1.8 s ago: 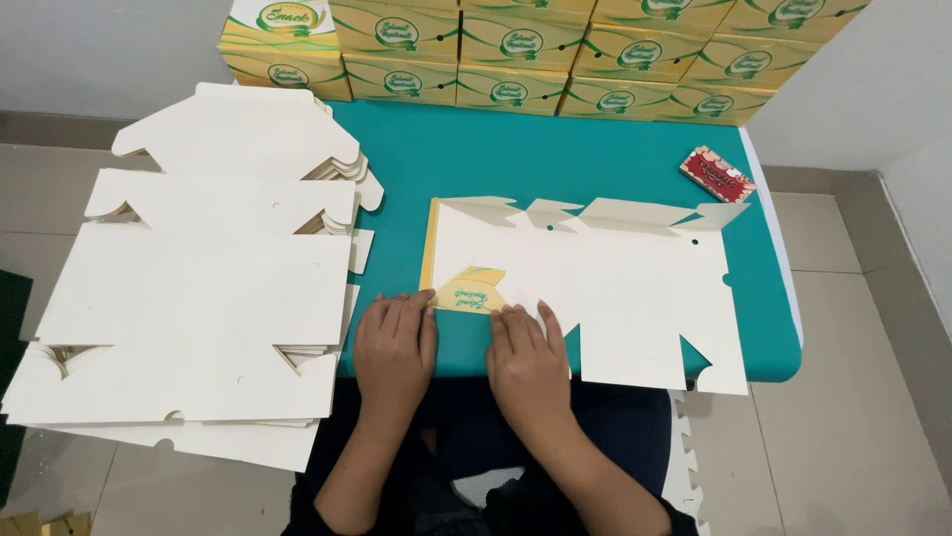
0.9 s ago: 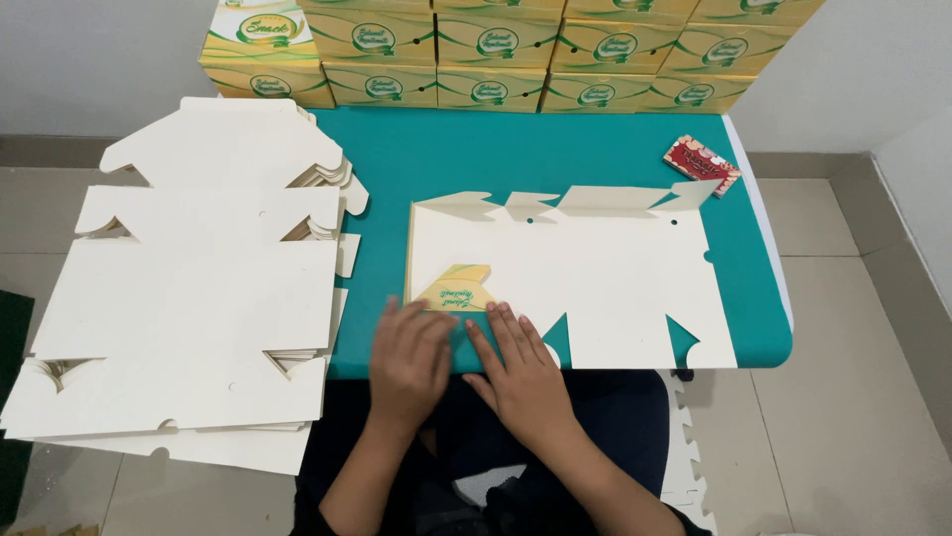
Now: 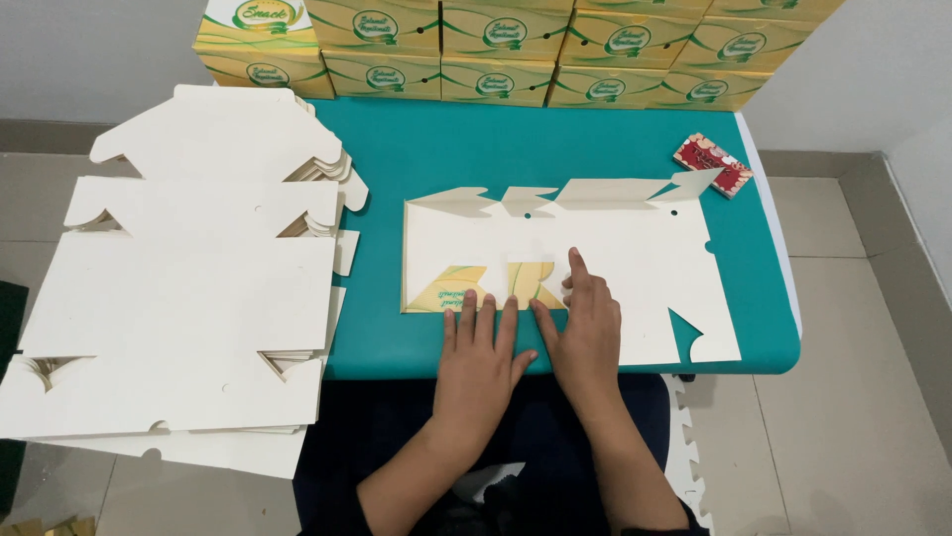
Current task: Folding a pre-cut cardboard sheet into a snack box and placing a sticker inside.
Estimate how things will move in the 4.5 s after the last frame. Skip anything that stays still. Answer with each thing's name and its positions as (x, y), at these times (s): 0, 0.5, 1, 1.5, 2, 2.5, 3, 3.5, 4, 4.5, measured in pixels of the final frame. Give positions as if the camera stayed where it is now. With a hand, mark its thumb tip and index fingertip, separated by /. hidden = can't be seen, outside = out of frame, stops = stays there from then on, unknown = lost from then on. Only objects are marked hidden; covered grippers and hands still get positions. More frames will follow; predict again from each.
yellow and white cardboard snack box: (562, 265) (567, 258) (564, 259) (569, 260) (568, 260) (567, 256) (563, 252) (561, 253) (557, 252) (544, 249)
left hand: (538, 348)/(509, 296) (508, 348)/(513, 297) (507, 347)/(508, 300) (531, 368)/(514, 299) (525, 366)/(511, 302) (543, 382)/(511, 302) (541, 378)/(511, 302) (542, 378)/(511, 302) (661, 382)/(654, 305) (670, 384)/(659, 300)
right hand: (535, 300)/(567, 254) (525, 346)/(530, 298) (519, 344)/(526, 294) (534, 353)/(544, 307) (531, 343)/(537, 297) (638, 317)/(654, 282) (589, 319)/(590, 292) (663, 309)/(665, 298) (677, 356)/(658, 326) (715, 339)/(717, 309)

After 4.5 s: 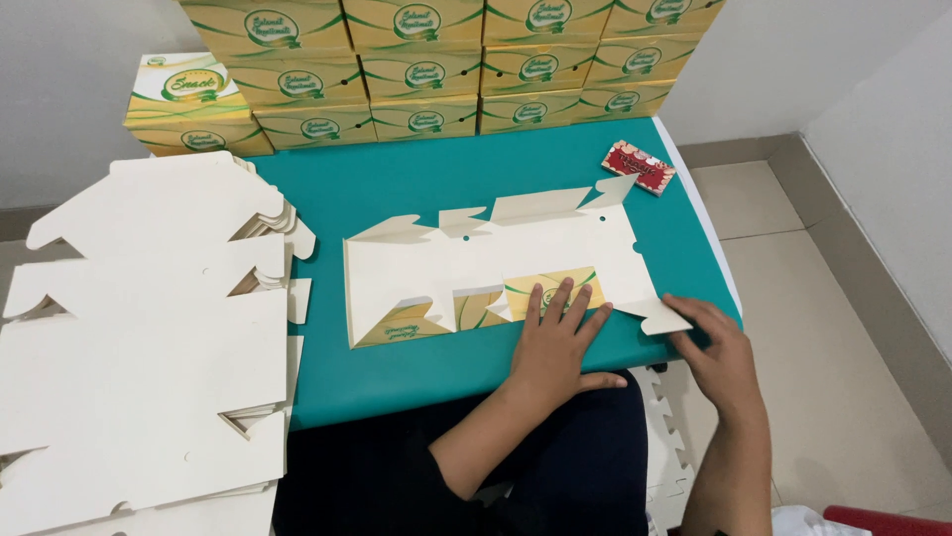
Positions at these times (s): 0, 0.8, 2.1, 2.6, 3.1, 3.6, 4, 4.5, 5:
yellow and white cardboard snack box: (497, 270) (494, 275) (461, 189) (464, 192) (456, 191) (464, 194) (457, 194) (457, 192) (458, 176)
left hand: (627, 385)/(609, 305) (626, 378)/(610, 303) (513, 223)/(527, 202) (513, 225)/(525, 209) (527, 227)/(526, 217) (484, 228)/(474, 178) (444, 251)/(425, 233) (440, 238)/(422, 227) (484, 220)/(477, 214)
right hand: (667, 335)/(664, 307) (623, 313)/(634, 295) (573, 220)/(565, 202) (566, 221)/(552, 204) (553, 225)/(533, 210) (545, 231)/(553, 216) stops

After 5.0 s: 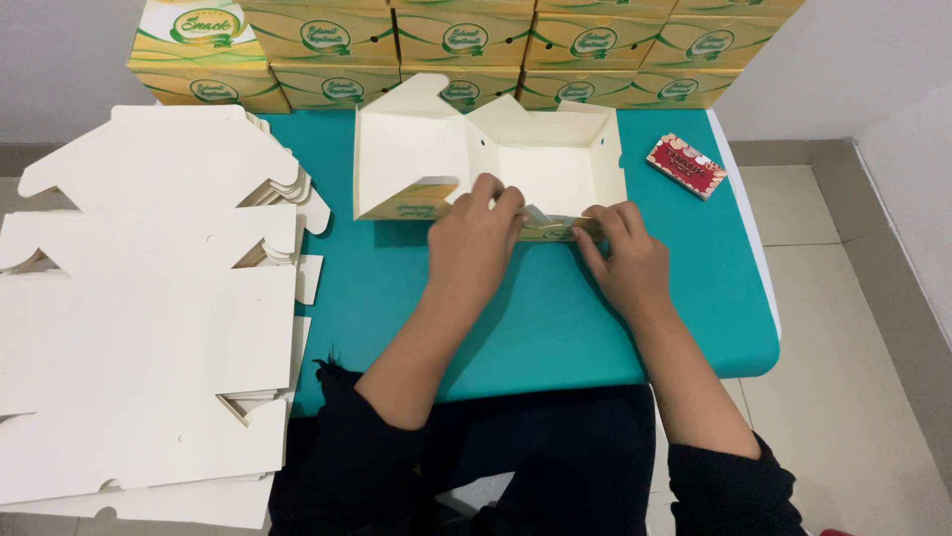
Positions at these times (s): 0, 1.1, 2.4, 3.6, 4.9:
yellow and white cardboard snack box: (491, 164) (527, 157) (557, 189) (597, 170) (592, 169)
left hand: (517, 217)/(511, 210) (574, 219)/(561, 225) (510, 204)/(503, 177) (531, 237)/(530, 237) (528, 240)/(524, 231)
right hand: (575, 228)/(588, 216) (617, 217)/(614, 204) (623, 232)/(605, 214) (624, 222)/(627, 190) (586, 240)/(590, 237)

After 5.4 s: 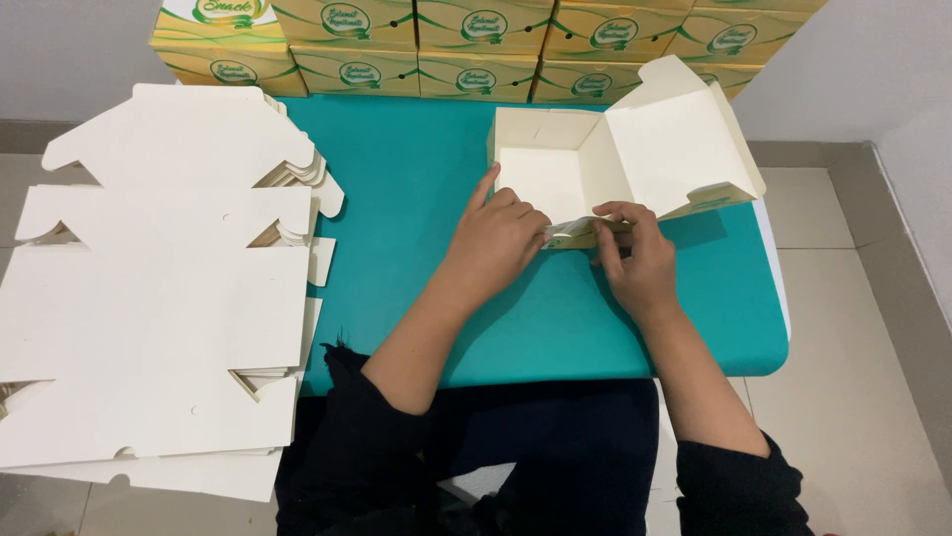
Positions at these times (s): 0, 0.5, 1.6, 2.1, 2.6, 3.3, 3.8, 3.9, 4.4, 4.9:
yellow and white cardboard snack box: (613, 164) (615, 162) (607, 164) (608, 162) (611, 162) (544, 178) (494, 161) (491, 156) (489, 155) (508, 152)
red thank-you sticker: (703, 160) (703, 160) (703, 160) (703, 160) (703, 160) (703, 160) (703, 160) (693, 160) (689, 165) (498, 194)
left hand: (545, 234)/(540, 228) (545, 236)/(536, 229) (527, 219)/(506, 214) (531, 216)/(533, 216) (548, 234)/(543, 235) (478, 183)/(485, 138) (434, 159)/(438, 135) (429, 158)/(434, 131) (431, 157)/(434, 129) (440, 155)/(451, 125)
right hand: (603, 221)/(612, 219) (587, 225)/(587, 226) (571, 239)/(576, 234) (577, 237)/(576, 232) (577, 230)/(574, 228) (601, 218)/(589, 220) (681, 192)/(687, 166) (690, 194)/(693, 169) (692, 196)/(690, 184) (531, 196)/(533, 207)

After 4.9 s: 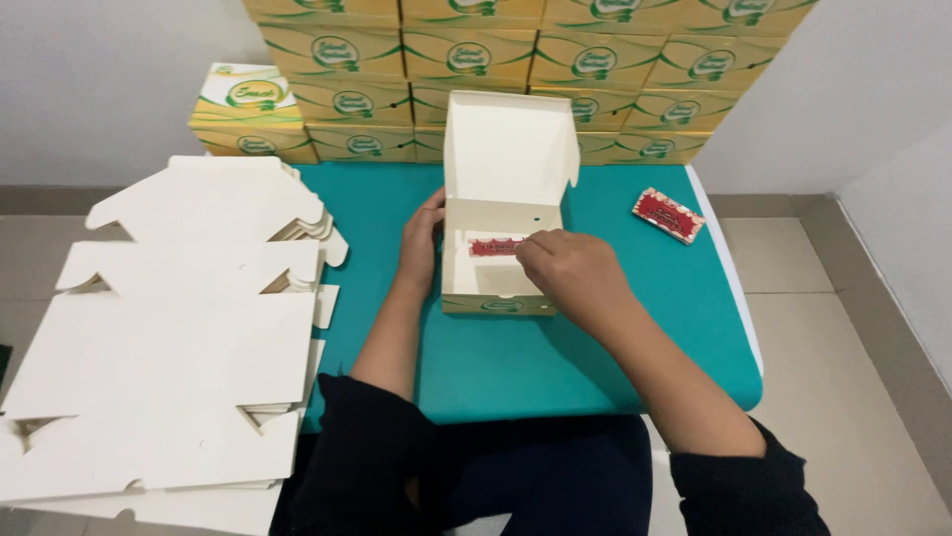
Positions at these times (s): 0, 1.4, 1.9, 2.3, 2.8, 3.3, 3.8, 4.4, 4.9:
yellow and white cardboard snack box: (506, 208) (532, 239) (534, 243) (533, 245) (536, 245) (532, 248) stops
red thank-you sticker: (497, 246) (505, 277) stops
left hand: (446, 213)/(456, 187) (470, 210)/(472, 180) (467, 209)/(471, 177) (471, 215)/(471, 178) (471, 217)/(471, 178) (463, 228)/(477, 187) (456, 215)/(470, 177) (474, 217)/(464, 240) (458, 219)/(457, 240)
right hand: (527, 247)/(528, 256) (595, 232)/(602, 192) (600, 240)/(603, 201) (604, 236)/(603, 201) (602, 239)/(603, 203) (592, 249)/(595, 209) (597, 246)/(600, 206) (593, 250)/(602, 208) (590, 249)/(595, 209)

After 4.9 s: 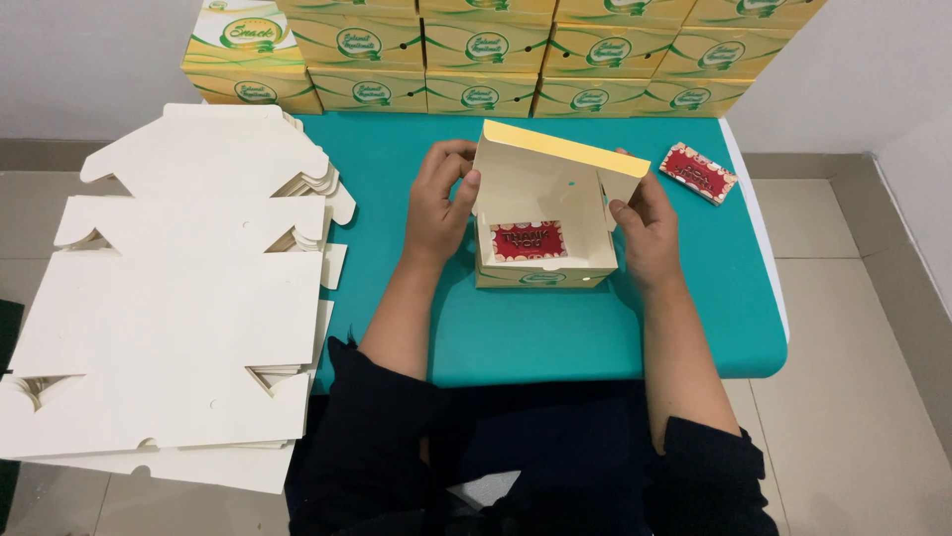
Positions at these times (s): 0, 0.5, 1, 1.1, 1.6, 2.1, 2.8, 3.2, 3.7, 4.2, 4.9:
left hand: (476, 170)/(474, 194) (469, 173)/(471, 197) (471, 176)/(468, 180) (467, 162)/(462, 154) (468, 170)/(494, 142) (467, 171)/(495, 131) (467, 186)/(490, 132) (465, 192)/(494, 151) (476, 194)/(493, 150) (486, 190)/(502, 157) (526, 229)/(533, 174)
right hand: (615, 208)/(622, 163) (617, 209)/(621, 163) (623, 203)/(627, 157) (621, 203)/(625, 158) (624, 205)/(627, 159) (623, 205)/(627, 158) (624, 205)/(633, 154) (624, 206)/(634, 154) (623, 208)/(632, 158) (623, 195)/(625, 158) (623, 233)/(605, 192)

